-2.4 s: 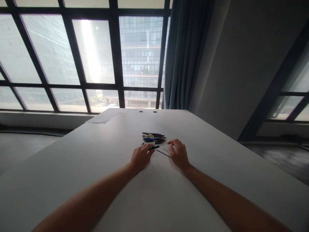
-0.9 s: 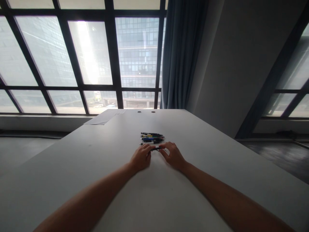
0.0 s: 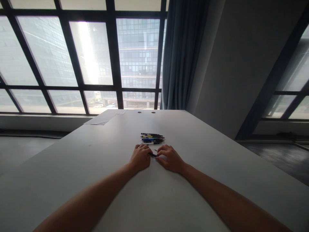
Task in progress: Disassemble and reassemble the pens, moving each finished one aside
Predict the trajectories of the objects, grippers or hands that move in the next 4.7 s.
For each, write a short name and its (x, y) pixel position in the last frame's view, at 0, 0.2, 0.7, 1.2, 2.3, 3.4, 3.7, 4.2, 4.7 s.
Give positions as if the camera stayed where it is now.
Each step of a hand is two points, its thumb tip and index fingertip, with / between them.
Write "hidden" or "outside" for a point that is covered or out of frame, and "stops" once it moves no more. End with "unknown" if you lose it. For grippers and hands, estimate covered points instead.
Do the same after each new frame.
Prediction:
green pen with black grip: (151, 154) (151, 155) (148, 155) (148, 155) (148, 158) (145, 154) (146, 154) (144, 148) (144, 149)
thin ink refill: (157, 151) (157, 151) (157, 151) (157, 151) (160, 157) (162, 151) (162, 152) hidden hidden
left hand: (148, 156)/(153, 155) (148, 156)/(153, 155) (146, 153)/(151, 149) (128, 152)/(129, 150) (148, 158)/(149, 158) (144, 154)/(145, 154) (144, 154)/(146, 154) (139, 156)/(146, 147) (147, 157)/(146, 146)
right hand: (157, 158)/(157, 158) (157, 158)/(157, 158) (166, 146)/(165, 147) (178, 147)/(176, 147) (166, 155)/(166, 157) (170, 149)/(169, 151) (170, 149)/(168, 151) (168, 151)/(164, 144) (165, 155)/(161, 154)

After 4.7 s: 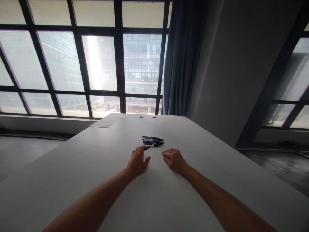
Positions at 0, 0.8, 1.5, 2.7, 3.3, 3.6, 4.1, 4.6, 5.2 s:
green pen with black grip: (146, 149) (150, 157) (150, 158) (151, 159) stops
small pen tip cone: (167, 152) (167, 152) (167, 152) (167, 152) (167, 153) (165, 157) (165, 156) (159, 159) (157, 160)
left hand: (148, 157)/(147, 148) (151, 158)/(152, 159) (151, 159)/(151, 160) (152, 161)/(153, 162) stops
right hand: (164, 157)/(161, 156) (163, 156)/(162, 158) (160, 157)/(159, 159) (163, 154)/(161, 151) (169, 154)/(165, 154) (165, 157)/(164, 158) (165, 156)/(164, 158) (159, 160)/(158, 161) (157, 162)/(156, 159)

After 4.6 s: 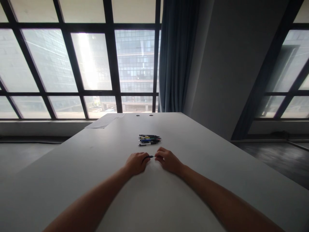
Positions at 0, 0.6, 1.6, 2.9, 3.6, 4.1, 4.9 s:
green pen with black grip: (148, 157) (149, 158) (150, 157) (151, 158) (151, 158) (154, 152) (166, 155)
left hand: (149, 158)/(149, 159) (150, 160)/(151, 160) (149, 159)/(149, 161) (150, 160)/(149, 161) (150, 160)/(150, 162) (150, 156)/(151, 152) (146, 157)/(146, 158)
right hand: (156, 158)/(155, 158) (154, 159)/(153, 157) (155, 156)/(155, 157) (155, 156)/(156, 159) (154, 158)/(156, 160) (161, 150)/(161, 154) (153, 164)/(161, 165)

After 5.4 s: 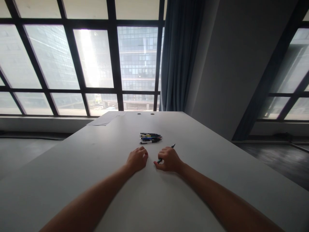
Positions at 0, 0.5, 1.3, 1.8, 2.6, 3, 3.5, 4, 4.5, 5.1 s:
green pen with black grip: (167, 154) (166, 154) (169, 151) (170, 153) (160, 151) (173, 141) (179, 150) (181, 144) stops
left hand: (147, 155)/(148, 156) (147, 154)/(148, 156) (147, 155)/(148, 156) (147, 155)/(148, 156) (155, 166)/(160, 162) (146, 160)/(157, 154) (149, 160)/(154, 161) (149, 160)/(154, 162) (149, 160)/(154, 162) (148, 158)/(152, 159)
right hand: (155, 163)/(161, 162) (154, 161)/(162, 162) (160, 146)/(160, 147) (162, 154)/(162, 155) (158, 151)/(159, 149) (177, 141)/(175, 139) (176, 144)/(180, 140) (183, 146)/(182, 142) (183, 145)/(183, 144) (155, 145)/(152, 142)

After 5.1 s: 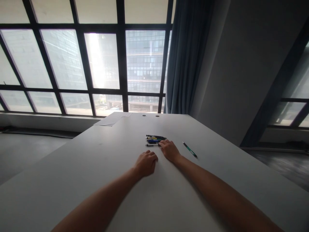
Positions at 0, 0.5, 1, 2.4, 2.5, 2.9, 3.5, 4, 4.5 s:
white pen with black grip: (154, 145) (155, 153) (160, 154) (163, 154) (163, 153) (160, 155) stops
left hand: (155, 161)/(159, 162) (153, 156)/(154, 149) (155, 154)/(156, 154) (160, 162)/(165, 162) (158, 157)/(162, 157) (158, 157)/(158, 154) (158, 157)/(156, 158) stops
right hand: (161, 148)/(158, 145) (160, 152)/(159, 152) (165, 154)/(164, 155) (167, 152)/(165, 151) (167, 152)/(166, 150) (163, 154)/(165, 159) (162, 156)/(161, 157) (163, 154)/(164, 160) (165, 152)/(166, 162)

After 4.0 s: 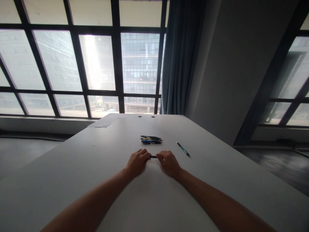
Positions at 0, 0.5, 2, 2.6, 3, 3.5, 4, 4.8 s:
right hand: (156, 154)/(157, 160) (157, 152)/(160, 162) (157, 153)/(158, 146) (156, 153)/(159, 161) (156, 154)/(159, 162) (157, 154)/(157, 161) (156, 156)/(158, 164) (156, 155)/(158, 164)

